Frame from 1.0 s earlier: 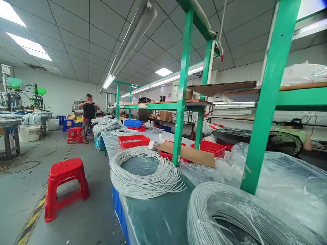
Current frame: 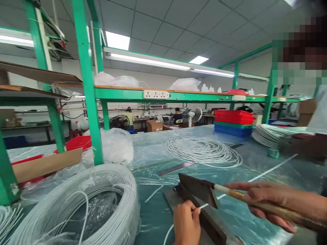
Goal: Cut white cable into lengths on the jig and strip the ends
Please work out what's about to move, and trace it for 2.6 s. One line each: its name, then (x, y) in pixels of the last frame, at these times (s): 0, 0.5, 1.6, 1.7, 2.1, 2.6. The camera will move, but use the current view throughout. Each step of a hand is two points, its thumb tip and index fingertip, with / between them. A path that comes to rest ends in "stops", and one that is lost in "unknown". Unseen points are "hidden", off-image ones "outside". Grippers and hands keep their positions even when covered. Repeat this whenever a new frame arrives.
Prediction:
cutter lever with wooden handle: hidden (228, 196) (231, 207) (232, 208) (233, 210) (230, 202)
white cable: (201, 208) (203, 208) (200, 209) (201, 209) (201, 209) (193, 198)
left hand: (195, 208)/(199, 214) (200, 203)/(194, 213) (199, 205)/(193, 214) (200, 205)/(193, 213) (203, 203)/(194, 213) (193, 197)/(188, 209)

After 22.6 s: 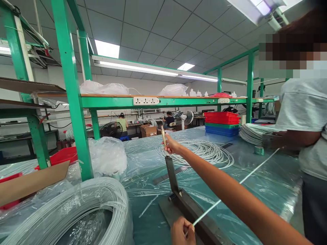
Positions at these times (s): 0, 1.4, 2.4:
cutter lever with wooden handle: (167, 154) (223, 211) (216, 196)
white cable: (196, 223) (199, 220) (182, 207)
left hand: (191, 223)/(193, 233) (196, 217)/(191, 227) (182, 207)/(185, 218)
right hand: (164, 134)/(160, 144) (251, 244)/(245, 235) (242, 184)/(222, 188)

